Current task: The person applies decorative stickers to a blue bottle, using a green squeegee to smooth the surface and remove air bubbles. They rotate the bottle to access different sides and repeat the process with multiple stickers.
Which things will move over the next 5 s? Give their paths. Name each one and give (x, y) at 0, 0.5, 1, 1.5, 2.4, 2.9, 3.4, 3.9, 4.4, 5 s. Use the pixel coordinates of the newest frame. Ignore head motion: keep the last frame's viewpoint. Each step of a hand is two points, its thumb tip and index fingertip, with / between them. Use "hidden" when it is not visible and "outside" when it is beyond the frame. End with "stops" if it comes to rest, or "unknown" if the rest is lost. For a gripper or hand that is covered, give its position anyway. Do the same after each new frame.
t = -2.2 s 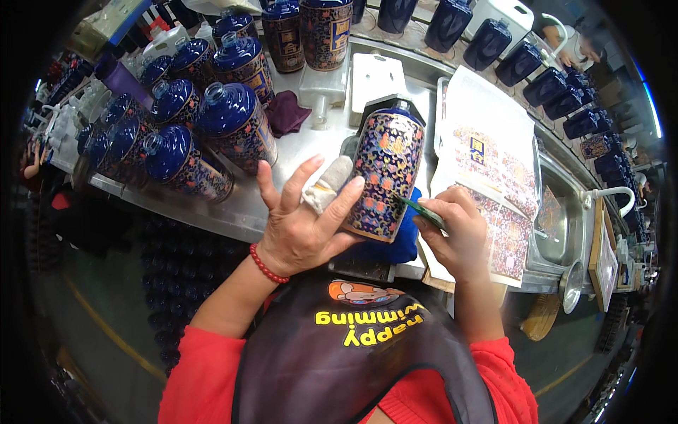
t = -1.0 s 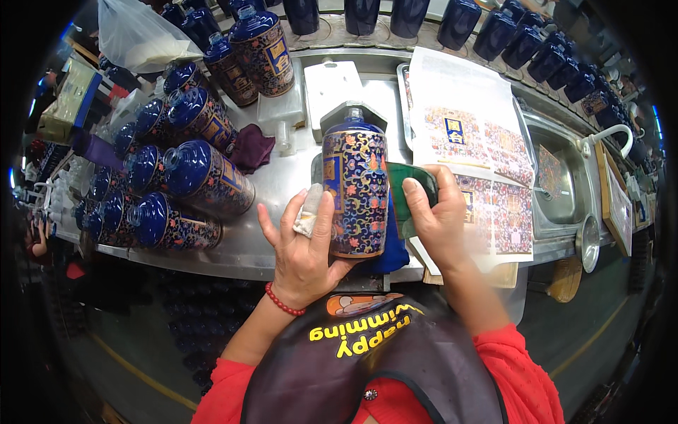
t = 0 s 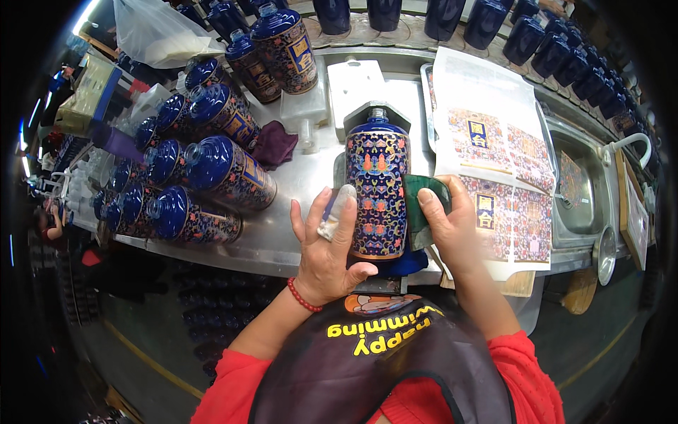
blue bottle with full floral pattern: (377, 189) (379, 188) (377, 190) (376, 189) (376, 190) (381, 193) (404, 178) (409, 173) (75, 353) (89, 234)
green squeegee: (423, 206) (422, 207) (420, 206) (418, 204) (421, 198) (390, 153) (326, 174) (239, 209) (154, 250) (433, 124)
left hand: (386, 275)/(358, 194) (377, 263)/(364, 178) (348, 164)/(360, 116) (379, 197)/(361, 133) (359, 176)/(343, 114) (346, 174)/(342, 129) (376, 99)/(393, 121) (304, 152)/(305, 125) unknown
right hand: (420, 192)/(424, 191) (419, 192)/(424, 191) (416, 194)/(421, 191) (414, 194)/(418, 190) (416, 189)/(424, 180) (409, 161)/(403, 140) (409, 246)/(414, 205) (436, 220)/(456, 197) (197, 280)/(128, 262) (436, 140)/(416, 94)

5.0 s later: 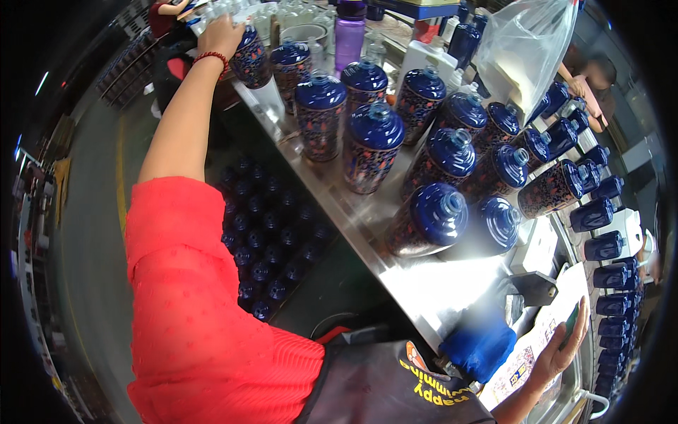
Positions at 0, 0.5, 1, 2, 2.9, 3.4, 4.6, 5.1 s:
blue bottle with full floral pattern: (250, 55) (278, 49) stops
glossy blue bottle: hidden hidden (580, 183) (518, 334) (528, 329) (528, 324) (535, 330) (524, 324)
floral sticker with gold characters: (556, 324) (556, 324) (556, 324) (556, 324) (549, 309) (546, 311) (566, 310) (577, 324)
left hand: (243, 22)/(228, 24) (241, 33)/(230, 35) (186, 37)/(189, 26) (540, 312)/(531, 304) (535, 304)/(530, 290) (533, 310)/(527, 287) (496, 349)/(510, 300) (478, 349)/(506, 306)
right hand: (563, 327)/(581, 304) (602, 240)/(604, 230) (592, 165)/(600, 170) (548, 310)/(534, 294) (561, 316)/(564, 303) (562, 307)/(565, 306) (588, 310)/(591, 309) (601, 326)/(603, 328)

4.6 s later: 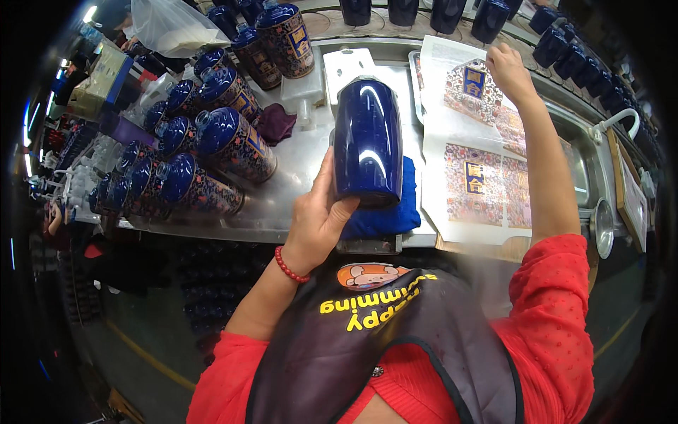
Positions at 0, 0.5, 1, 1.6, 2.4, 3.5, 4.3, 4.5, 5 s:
green squeegee: hidden hidden hidden (495, 80) (492, 96) hidden hidden hidden hidden
glossy blue bottle: (367, 141) (369, 149) (369, 150) (381, 193) (381, 193) (381, 193) (358, 128) (362, 138) (363, 132)
floral sticker with gold characters: (472, 87) (463, 79) (429, 106) (449, 148) (461, 168) (360, 155) (359, 131) (362, 137) (365, 137)
left hand: (360, 200)/(331, 150) (375, 212)/(338, 157) (368, 215)/(340, 164) (435, 144)/(439, 114) (424, 165)/(418, 141) (341, 122)/(335, 127) (348, 154)/(340, 107) (361, 173)/(350, 119) (359, 167)/(340, 114)
right hand: (488, 61)/(490, 59) (479, 46)/(486, 44) (462, 78)/(475, 72) (465, 120)/(478, 109) (452, 143)/(484, 130) (395, 123)/(410, 118) (385, 163)/(388, 116) (381, 187)/(389, 137) (389, 179)/(398, 125)

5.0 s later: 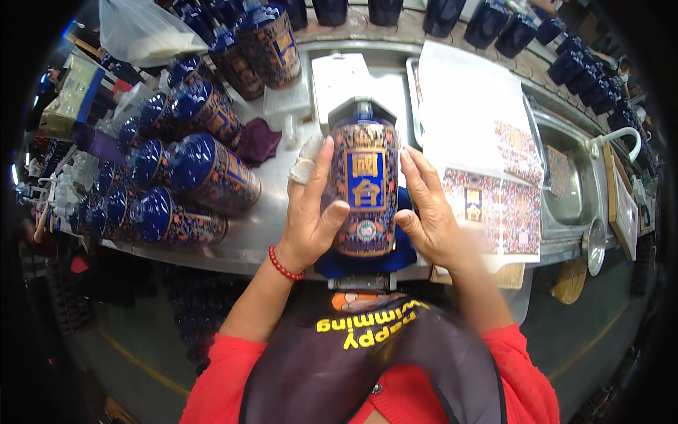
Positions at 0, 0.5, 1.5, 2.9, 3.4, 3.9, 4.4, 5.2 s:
left hand: (356, 211)/(334, 142) (360, 208)/(335, 138) (350, 216)/(332, 139) (353, 241)/(333, 150) (352, 239)/(331, 146) (357, 232)/(338, 136) (350, 247)/(338, 148) (348, 251)/(339, 147)
right hand: (387, 218)/(399, 154) (383, 207)/(397, 141) (387, 207)/(396, 140) (389, 247)/(400, 151) (391, 247)/(406, 144) (388, 240)/(395, 133) (389, 255)/(395, 143) (391, 255)/(397, 144)

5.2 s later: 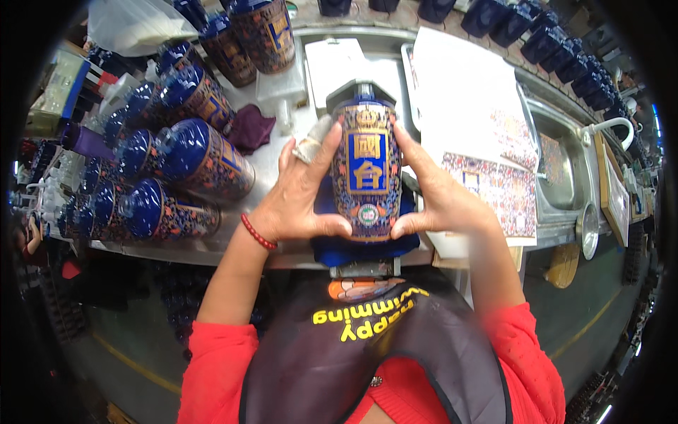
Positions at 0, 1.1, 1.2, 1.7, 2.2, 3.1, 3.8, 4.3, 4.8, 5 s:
green squeegee: (410, 184) (413, 137) (399, 155) (413, 142) (423, 121) hidden hidden hidden hidden hidden
floral sticker with gold characters: (368, 169) (367, 169) (369, 175) (367, 169) (368, 167) (370, 172) (365, 159) (350, 175) (352, 147) (351, 158)
left hand: (350, 238)/(338, 130) (353, 244)/(335, 147) (365, 246)/(351, 153) (363, 176)/(353, 104) (364, 183)/(352, 107) (340, 168)/(329, 116) (386, 263)/(368, 173) (370, 256)/(327, 165) (388, 271)/(360, 177) (383, 274)/(359, 194)
right hand: (394, 240)/(397, 127) (387, 138)/(395, 124) (400, 143)/(407, 136) (413, 127)/(412, 128) (421, 111)/(421, 100) (416, 155)/(394, 109) (413, 157)/(402, 117) (389, 220)/(403, 157) (381, 241)/(396, 168) (382, 236)/(397, 167)

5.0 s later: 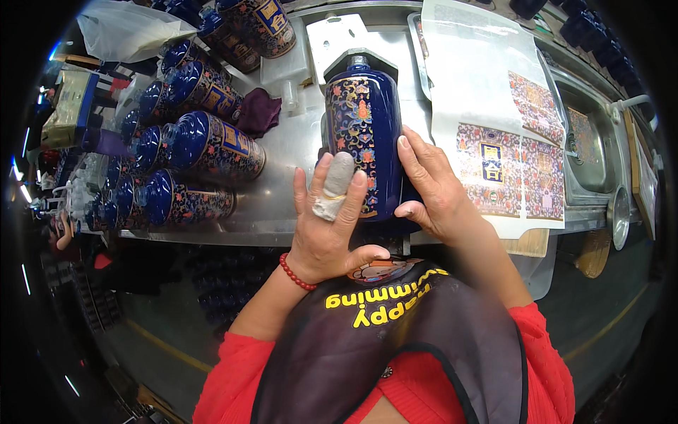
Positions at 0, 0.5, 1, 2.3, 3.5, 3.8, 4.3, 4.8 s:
green squeegee: hidden hidden hidden hidden (379, 113) (393, 230) (387, 215) (389, 217)
floral sticker with gold characters: (351, 132) (351, 139) (351, 146) (359, 133) (358, 145) (360, 146) (358, 140) (367, 137)
left hand: (390, 254)/(360, 169) (384, 257)/(376, 204) (376, 248)/(339, 165) (404, 164)/(342, 86) (374, 219)/(340, 156) (372, 213)/(327, 151) (374, 212)/(333, 145) (375, 206)/(330, 136)
right hand: (390, 213)/(400, 139) (391, 209)/(399, 138) (391, 208)/(399, 141) (392, 210)/(399, 147) (398, 127)/(393, 113) (410, 230)/(396, 220) (411, 235)/(397, 221) (410, 240)/(397, 231)

